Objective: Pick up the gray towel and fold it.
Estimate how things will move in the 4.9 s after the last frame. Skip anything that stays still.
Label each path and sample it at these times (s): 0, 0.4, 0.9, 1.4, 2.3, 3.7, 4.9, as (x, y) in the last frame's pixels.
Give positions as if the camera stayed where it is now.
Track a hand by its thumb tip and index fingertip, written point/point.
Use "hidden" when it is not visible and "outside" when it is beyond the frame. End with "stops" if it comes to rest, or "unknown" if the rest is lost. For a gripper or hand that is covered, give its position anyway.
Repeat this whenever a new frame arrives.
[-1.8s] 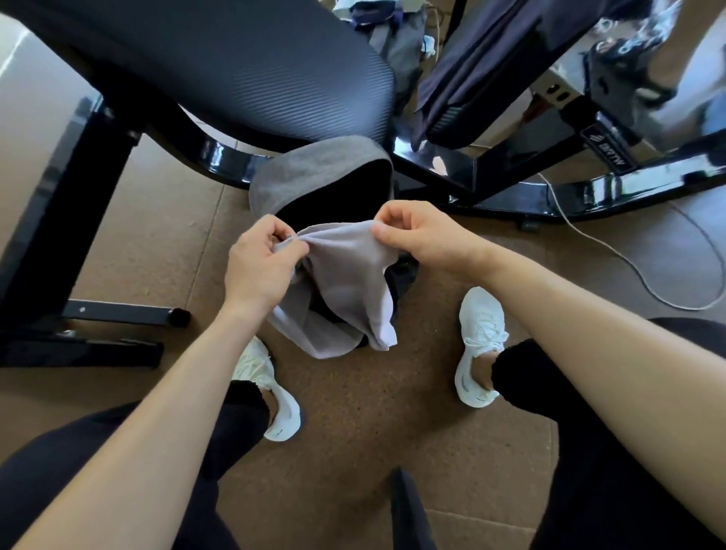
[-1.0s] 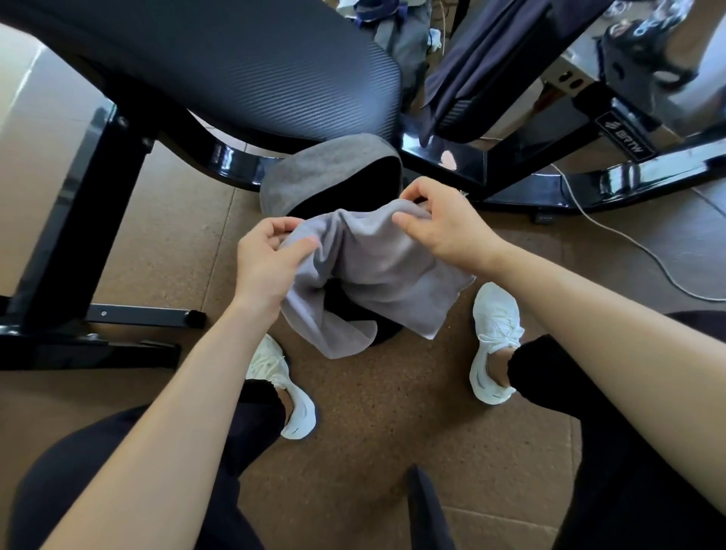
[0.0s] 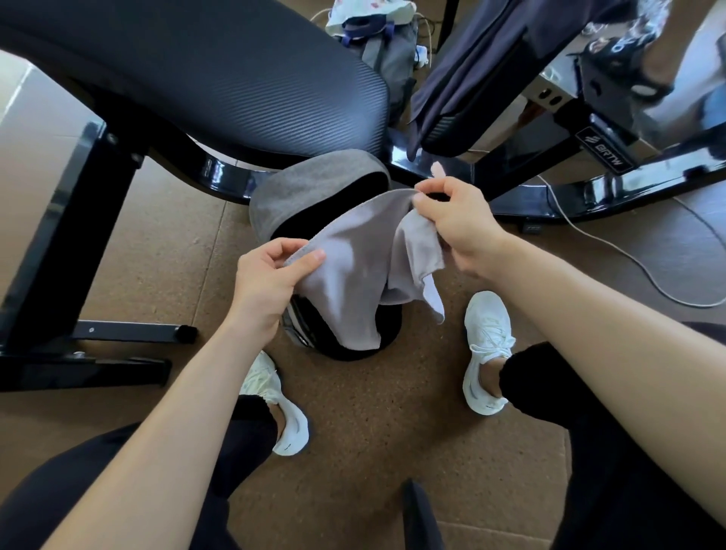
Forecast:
light gray towel: (365, 261) (353, 259) (357, 272) (370, 282) (351, 269) (367, 235) (368, 217)
left hand: (322, 254)/(315, 250) (327, 249)/(336, 240) (336, 253)/(342, 244) (330, 250)/(352, 237) (296, 242)/(292, 242) (270, 211)/(270, 208) (286, 204)/(280, 213)
right hand: (418, 197)/(412, 193) (369, 260)/(349, 233) (352, 251)/(386, 254) (355, 236)/(395, 241) (420, 287)/(421, 272) (478, 160)/(471, 157) (441, 158)/(450, 164)

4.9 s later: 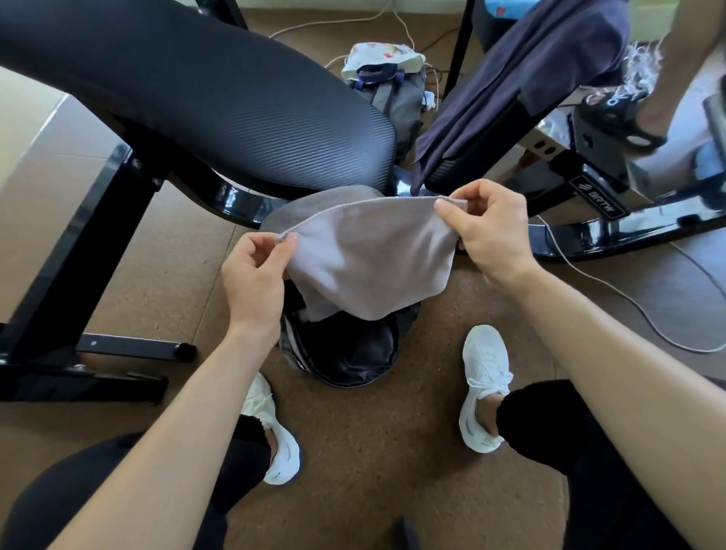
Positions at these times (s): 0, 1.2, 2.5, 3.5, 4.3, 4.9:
light gray towel: (369, 252) (372, 284) (381, 277) (420, 271) (413, 265) (371, 268)
left hand: (294, 236)/(287, 244) (350, 301)/(328, 219) (365, 301)/(358, 301) (348, 301)/(338, 297) (345, 316)/(328, 286) (281, 258)/(286, 277)
right hand: (439, 201)/(447, 206) (385, 254)/(378, 248) (386, 210)/(397, 227) (502, 190)/(500, 207) (505, 189)/(505, 208) (446, 205)/(459, 234)

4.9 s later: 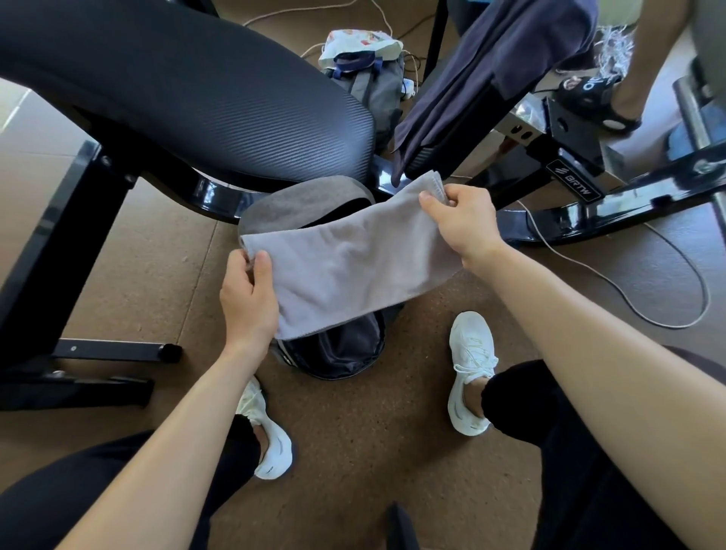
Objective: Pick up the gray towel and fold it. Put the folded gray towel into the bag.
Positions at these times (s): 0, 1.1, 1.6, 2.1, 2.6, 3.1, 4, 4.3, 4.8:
light gray towel: (352, 259) (356, 276) (342, 279) (346, 288) (350, 270) (359, 271) (309, 280) (284, 299) (314, 268)
left hand: (260, 252)/(266, 271) (282, 259)/(285, 247) (339, 277)/(315, 259) (340, 284)/(311, 243) (320, 291)/(326, 236) (341, 292)/(332, 246) (321, 297)/(294, 300) (288, 317)/(268, 312) (305, 299)/(301, 273)
right hand: (424, 192)/(438, 221) (350, 241)/(347, 247) (361, 234)/(360, 237) (348, 246)/(355, 264) (372, 219)/(358, 242) (352, 239)/(359, 238) (358, 236)/(360, 230) (354, 240)/(355, 218) (358, 222)/(349, 201)

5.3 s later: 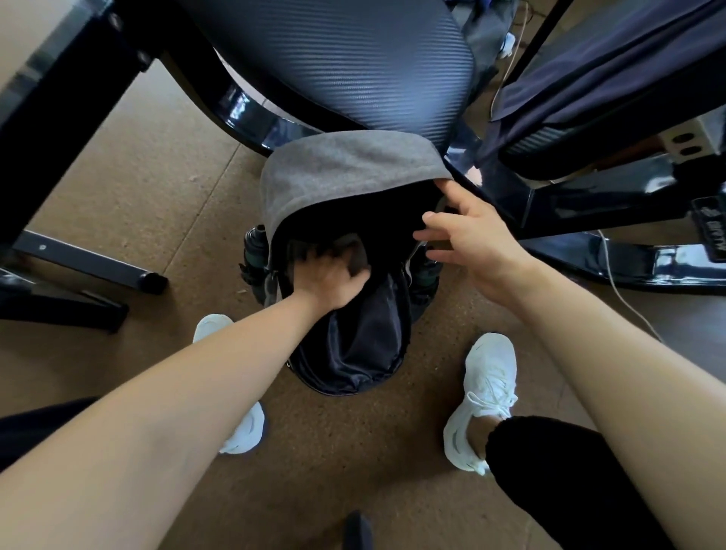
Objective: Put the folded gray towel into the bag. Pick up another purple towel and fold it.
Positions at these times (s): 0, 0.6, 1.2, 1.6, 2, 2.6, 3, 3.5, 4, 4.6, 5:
light gray towel: (331, 255) (318, 268) (322, 265) hidden hidden hidden hidden hidden hidden hidden hidden
purple towel: (618, 68) (618, 68) (618, 68) (618, 68) outside (548, 226) (408, 293) (432, 286) (396, 235) (393, 307) (388, 281)
left hand: (370, 271)/(350, 246) (362, 269)/(346, 257) (411, 270)/(414, 276) (615, 111)/(586, 46) (638, 125)/(613, 136) (544, 256)/(527, 238) (359, 243)/(355, 245) (385, 217)/(388, 237) (288, 154)/(311, 157) (416, 256)/(413, 270) (301, 169)/(310, 198)
right hand: (425, 217)/(426, 171) (431, 215)/(425, 171) (529, 183)/(549, 150) (673, 134)/outside (667, 112)/(680, 105) (517, 188)/(515, 172) (428, 282)/(411, 252) (467, 246)/(457, 233) (514, 207)/(507, 213) (433, 285)/(425, 270) (447, 303)/(458, 297)

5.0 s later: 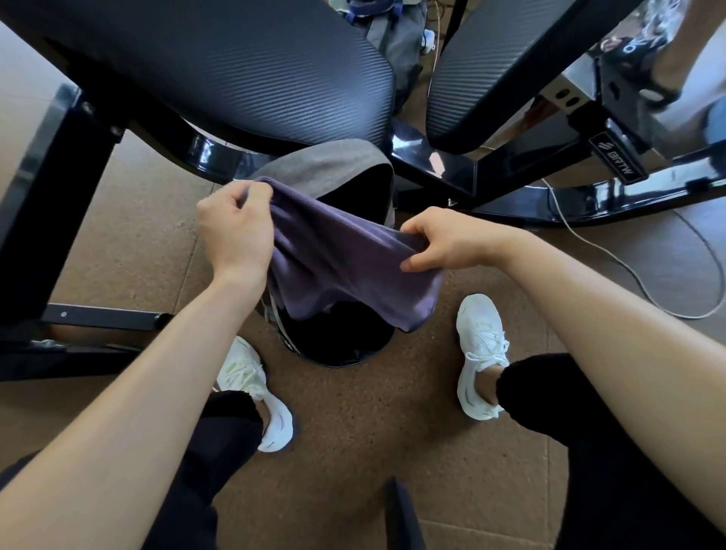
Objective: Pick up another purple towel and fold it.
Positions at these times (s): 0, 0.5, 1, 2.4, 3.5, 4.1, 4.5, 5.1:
purple towel: (349, 259) (369, 265) (388, 241) (366, 239) (371, 245) (336, 243) (348, 239) (354, 236)
left hand: (263, 191)/(274, 210) (342, 224)/(355, 222) (342, 256)/(339, 250) (337, 203)/(341, 197) (362, 224)/(373, 213) (237, 196)/(255, 202) (236, 219)/(256, 220) (185, 236)/(208, 221)
right hand: (403, 267)/(411, 260) (370, 226)/(359, 170) (413, 160)/(430, 185) (399, 215)/(369, 192) (357, 186)/(385, 207) (431, 245)/(433, 242) (436, 191)/(433, 185) (497, 185)/(490, 191)

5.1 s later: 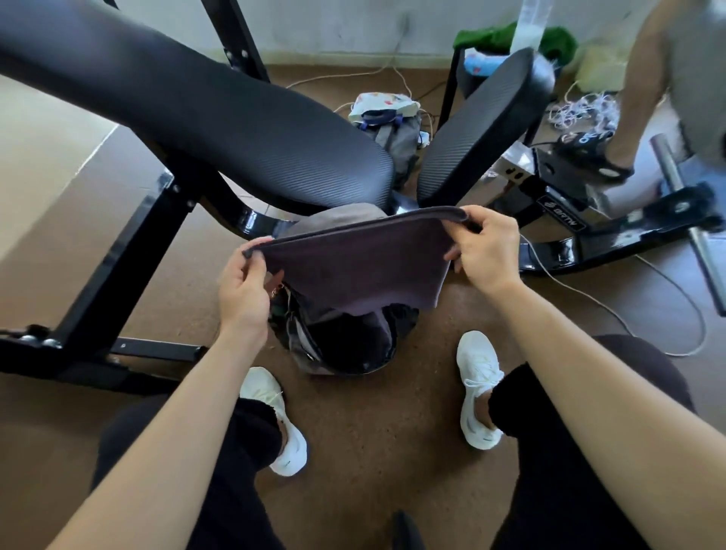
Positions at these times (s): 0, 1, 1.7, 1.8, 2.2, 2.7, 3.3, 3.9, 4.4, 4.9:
purple towel: (361, 261) (388, 265) (389, 273) (389, 277) (392, 287) (379, 304) (383, 288) (369, 270) (366, 297) (405, 269)
left hand: (254, 252)/(270, 242) (290, 256)/(305, 251) (297, 254)/(308, 253) (302, 252)/(305, 250) (362, 264)/(359, 265) (371, 273)/(368, 270) (347, 276)/(347, 245) (343, 254)/(345, 247) (362, 268)/(365, 258) (377, 337)/(370, 333)
right hand: (446, 218)/(441, 221) (481, 226)/(471, 230) (475, 217)/(474, 229) (472, 218)/(474, 228) (400, 248)/(400, 249) (386, 262)/(382, 259) (391, 256)/(391, 249) (415, 237)/(413, 233) (364, 270)/(368, 260) (433, 202)/(439, 218)

